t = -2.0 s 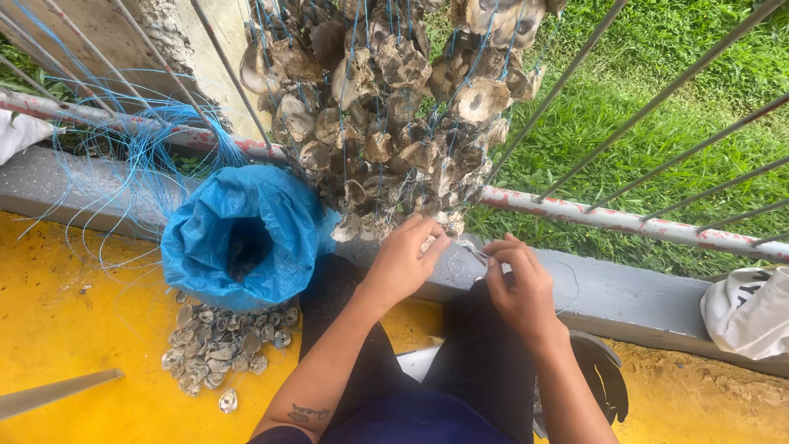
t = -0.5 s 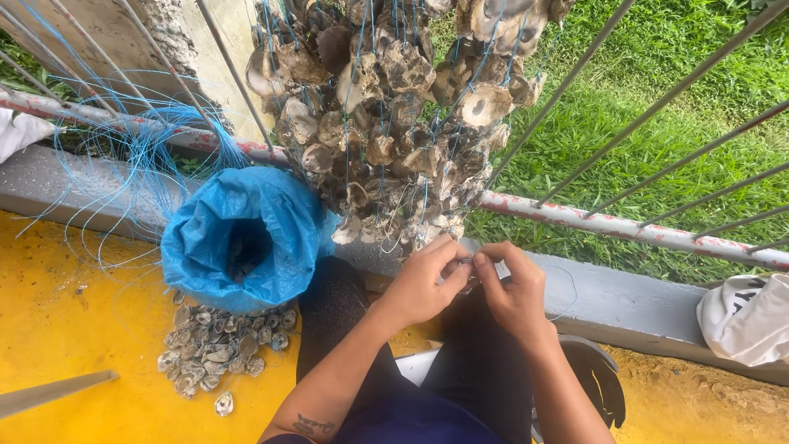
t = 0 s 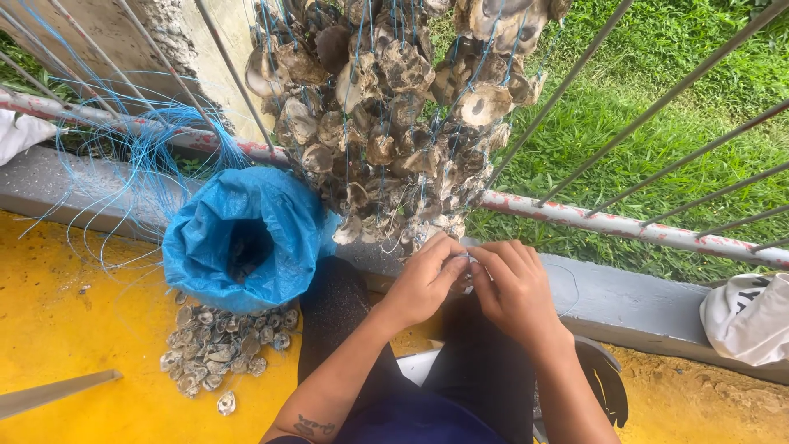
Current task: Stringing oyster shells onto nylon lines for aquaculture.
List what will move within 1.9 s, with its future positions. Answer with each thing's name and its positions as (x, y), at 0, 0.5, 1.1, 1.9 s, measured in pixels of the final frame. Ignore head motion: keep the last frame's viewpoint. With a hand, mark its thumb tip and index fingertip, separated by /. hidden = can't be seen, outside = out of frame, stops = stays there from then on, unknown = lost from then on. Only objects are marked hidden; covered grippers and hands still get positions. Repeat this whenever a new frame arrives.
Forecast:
small oyster shell: (469, 261) (464, 280) (458, 267) (448, 261)
left hand: (462, 259)/(464, 258) (460, 262)/(459, 257) (460, 253)/(457, 255) (461, 263)/(447, 262)
right hand: (477, 266)/(475, 251) (472, 266)/(473, 257) (467, 266)/(472, 258) (459, 278)/(472, 253)

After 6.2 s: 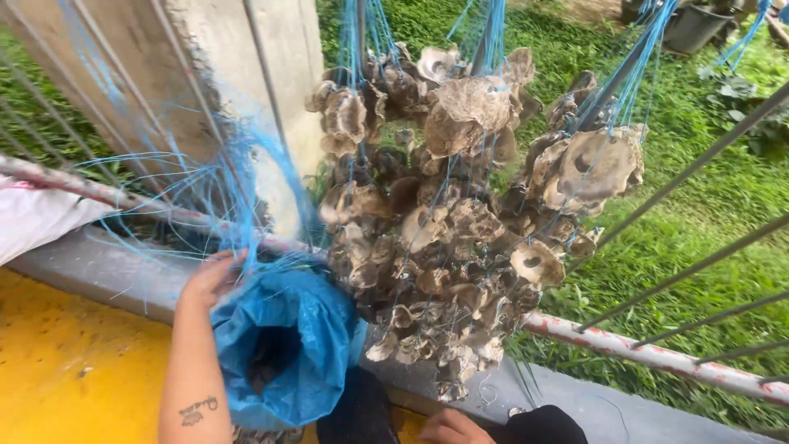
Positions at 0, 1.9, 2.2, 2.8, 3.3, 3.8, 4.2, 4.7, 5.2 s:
bundle of blue nylon lines: (247, 241) (451, 311) (476, 342) (581, 280) outside outside outside (776, 84) outside
left hand: (245, 253)/(246, 255) (229, 217)/(226, 214) (221, 245)/(212, 241) (180, 268)/(165, 284) outside outside outside (765, 7)/(747, 33) (752, 84)/outside
right hand: outside/(427, 438) (687, 433)/(685, 415) (718, 425)/(714, 410) unknown

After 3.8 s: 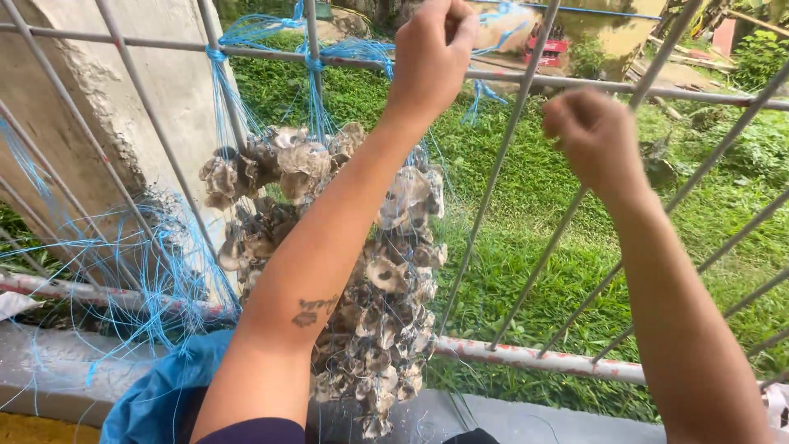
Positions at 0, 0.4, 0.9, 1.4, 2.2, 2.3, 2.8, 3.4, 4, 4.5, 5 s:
bundle of blue nylon lines: (505, 31) (521, 72) (535, 129) (519, 118) (503, 89) (508, 87) (524, 90) (532, 118) (534, 151) (529, 217) (547, 201)
left hand: (475, 16)/(469, 20) (510, 44)/(506, 34) (515, 82)/(517, 98) (517, 130)/(531, 93) (491, 98)/(502, 123) (500, 96)/(498, 122) (517, 92)/(516, 128) (523, 156)/(525, 164) (536, 218)/(542, 229) (520, 324)/(526, 335) (531, 321)/(530, 291)
right hand: (557, 101)/(554, 104) (516, 97)/(541, 55) (532, 176)/(547, 190) (507, 175)/(524, 187) (517, 107)/(498, 94) (519, 107)/(498, 89) (532, 106)/(538, 100) (584, 31)/(600, 33) (539, 8)/(552, 16) (534, 99)/(542, 119) (548, 126)/(540, 132)

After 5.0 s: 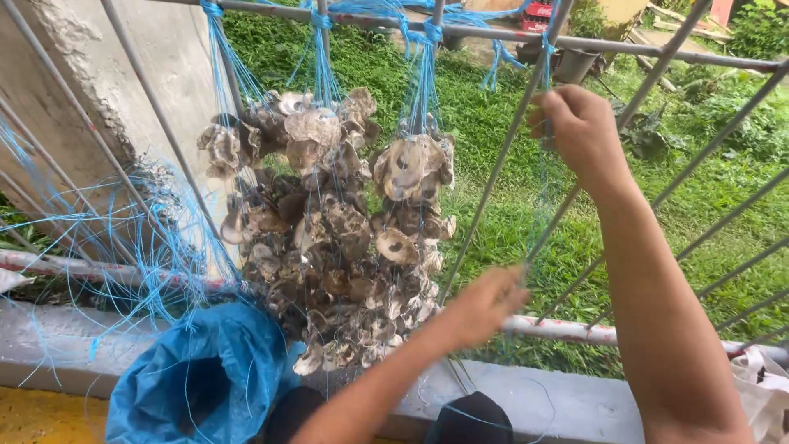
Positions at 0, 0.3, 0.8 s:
bundle of blue nylon lines: (544, 173) (534, 104) (524, 95)
left hand: (526, 292)/(525, 264) (517, 121)/(510, 104) (527, 85)/(519, 91)
right hand: (546, 95)/(537, 101) (539, 120)/(528, 119) (527, 110)/(526, 109)

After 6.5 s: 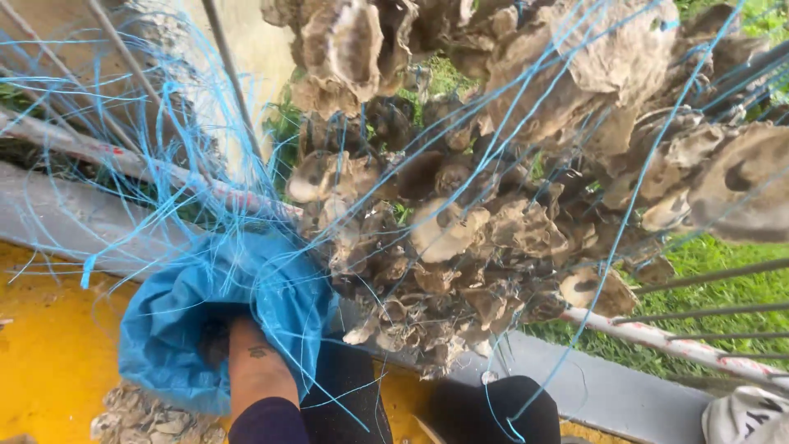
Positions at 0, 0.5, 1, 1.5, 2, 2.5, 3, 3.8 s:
bundle of blue nylon lines: hidden hidden (658, 417) outside outside outside outside outside
round oyster shell: hidden (191, 342) (463, 420) (595, 400) outside outside outside outside
left hand: (252, 264)/(246, 259) (190, 330)/(181, 345) outside/(427, 438) (558, 416)/(563, 413) outside outside outside outside/(573, 438)

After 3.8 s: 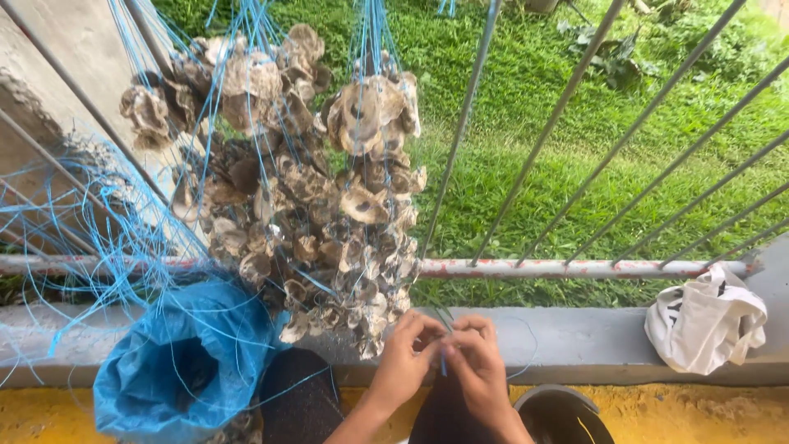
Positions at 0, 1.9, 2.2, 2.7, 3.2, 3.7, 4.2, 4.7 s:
bundle of blue nylon lines: (444, 345) (522, 185) (532, 117) (515, 112) (513, 65) (492, 12) (491, 6) (487, 24)
round oyster shell: (441, 339) (494, 88) (497, 76) (490, 78) (489, 77) (484, 57) (485, 62) (476, 63)
left hand: (442, 344)/(441, 330) (494, 75)/(490, 72) (494, 66)/(489, 64) (485, 67)/(480, 63) (485, 66)/(479, 63) (479, 45)/(476, 38) (492, 43)/(483, 39) (480, 42)/(475, 42)

